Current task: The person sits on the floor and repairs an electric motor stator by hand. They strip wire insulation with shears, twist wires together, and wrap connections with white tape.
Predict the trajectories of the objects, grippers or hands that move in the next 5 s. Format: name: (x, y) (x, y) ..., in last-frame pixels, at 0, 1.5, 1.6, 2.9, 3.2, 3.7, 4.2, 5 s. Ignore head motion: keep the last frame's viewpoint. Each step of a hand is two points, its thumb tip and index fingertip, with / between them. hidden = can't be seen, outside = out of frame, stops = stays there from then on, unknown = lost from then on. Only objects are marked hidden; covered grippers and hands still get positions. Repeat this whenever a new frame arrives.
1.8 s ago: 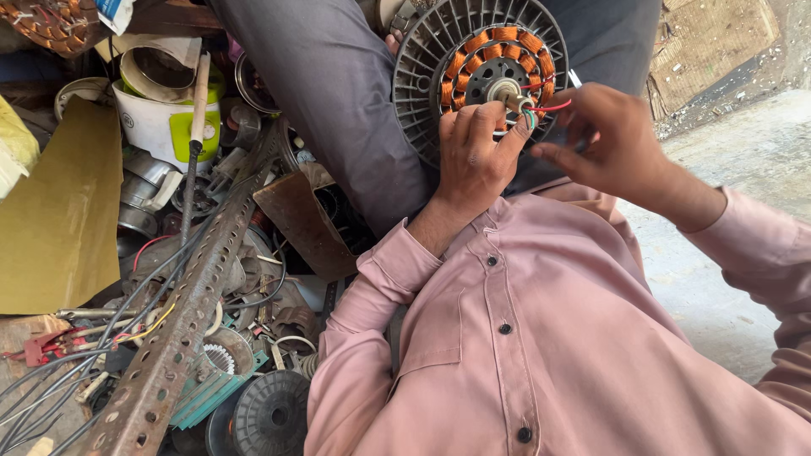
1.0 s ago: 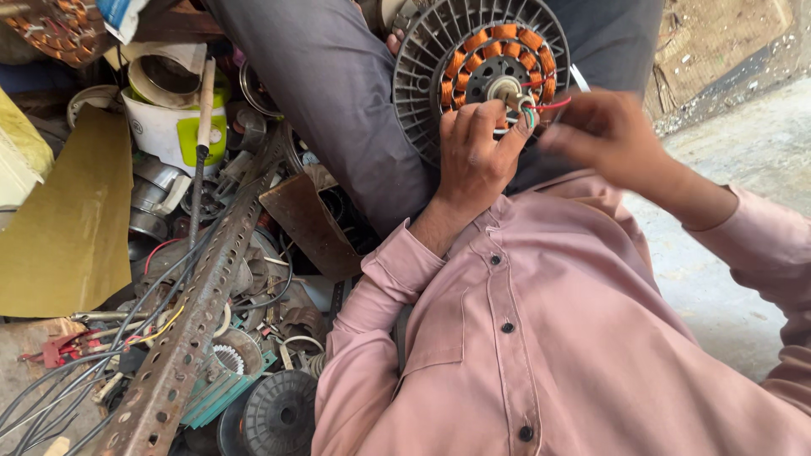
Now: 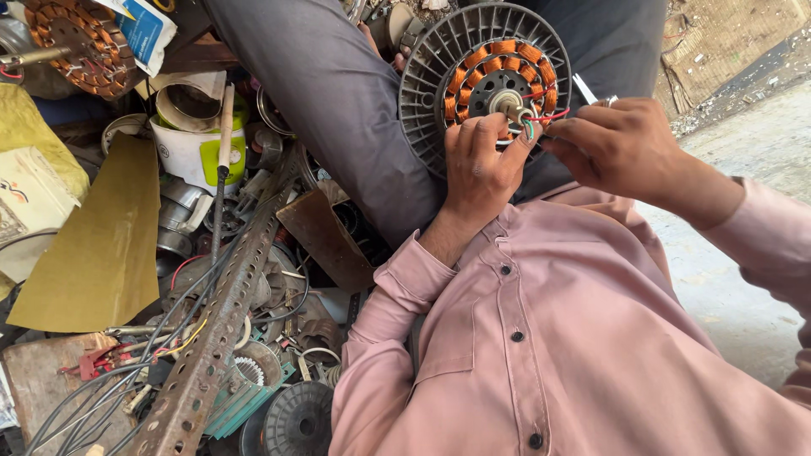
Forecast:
right hand: (551, 148)/(561, 135) (554, 132)/(543, 141) (561, 145)/(560, 129) (554, 147)/(555, 133) (553, 132)/(543, 146) (554, 142)/(554, 132) (558, 136)/(559, 132) (552, 134)/(551, 123)

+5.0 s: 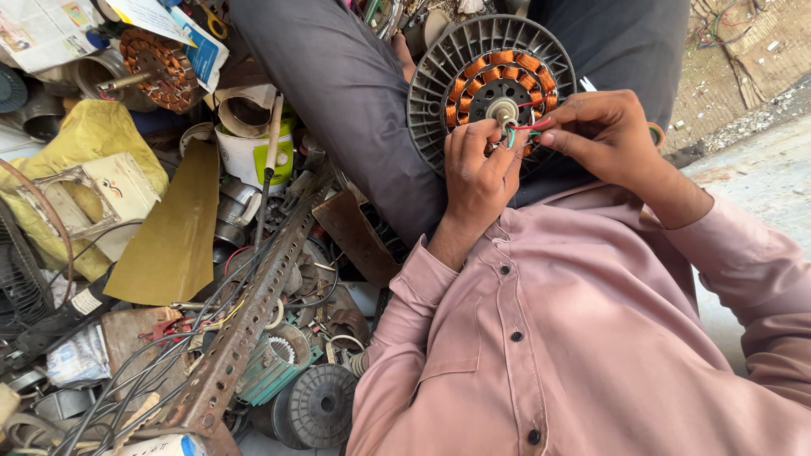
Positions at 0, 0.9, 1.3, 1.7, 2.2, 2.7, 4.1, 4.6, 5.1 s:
orange-handled scissors: (592, 87) (592, 87) (592, 87) (592, 87) (592, 87) (592, 87) (583, 136) outside outside
copper-wound motor stator with lead wires: (501, 103) (498, 104) (502, 107) (498, 108) (488, 106) (488, 106) (479, 157) stops
left hand: (523, 140)/(524, 129) (520, 148)/(522, 130) (508, 149)/(497, 147) (496, 139)/(493, 128) (483, 144)/(479, 136) (484, 139)/(475, 136) unknown
right hand: (545, 136)/(543, 125) (533, 143)/(537, 132) (520, 149)/(525, 133) (508, 155)/(510, 137) (498, 154)/(503, 137) (497, 149)/(502, 127) (608, 162)/(602, 127) outside outside

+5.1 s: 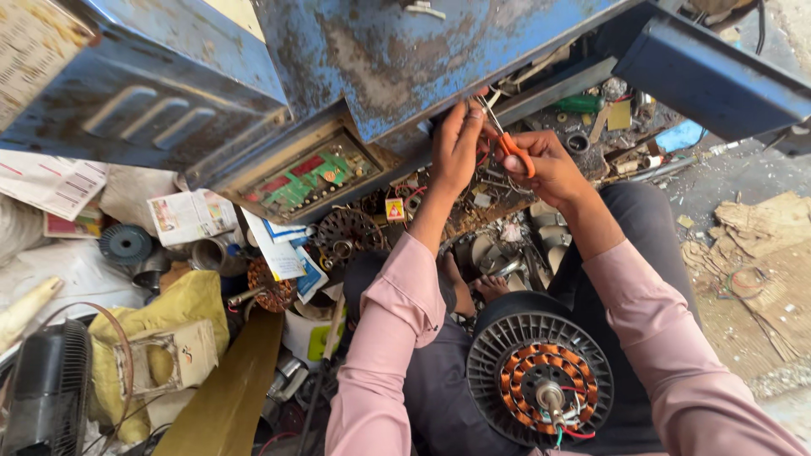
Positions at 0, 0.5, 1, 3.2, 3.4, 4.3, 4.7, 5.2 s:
white insulation sleeve piece: (490, 100) (497, 103) hidden (518, 455) outside (637, 423) (598, 381) (587, 379)
copper-wound motor stator with lead wires: (547, 390) (547, 390) (547, 390) (547, 390) (547, 390) (547, 390) (526, 372) (525, 371)
left hand: (477, 112)/(488, 97) (486, 111)/(496, 95) (480, 109)/(488, 113) (498, 452)/(493, 433) outside/(543, 448) (554, 443)/(538, 439) (555, 386)/(549, 370) (547, 390)/(542, 376)
right hand: (504, 160)/(497, 159) (488, 172)/(491, 158) (509, 159)/(503, 168) (574, 260)/(581, 250) unknown

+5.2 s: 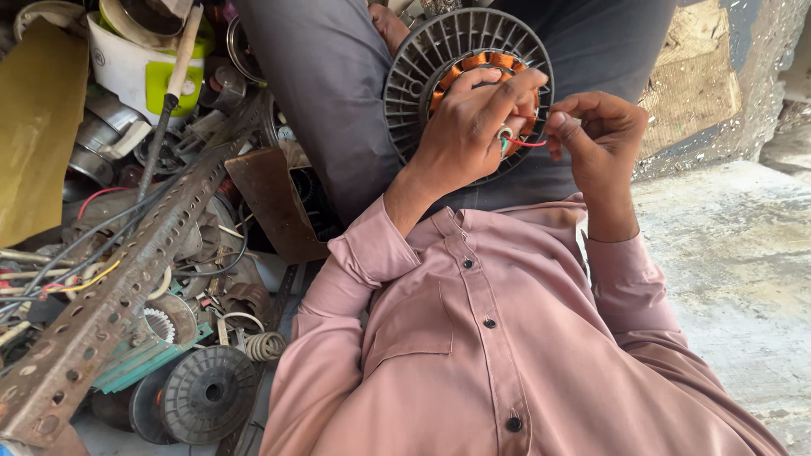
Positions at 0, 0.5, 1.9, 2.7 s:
white insulation sleeve piece: (555, 118) (559, 119) (537, 119) hidden
left hand: (520, 113)/(541, 70) (512, 114)/(534, 67) (511, 118)/(526, 67) (503, 123)/(529, 75)
right hand: (552, 118)/(556, 115) (544, 124)/(552, 117) (540, 118)/(545, 113) (523, 125)/(532, 116)

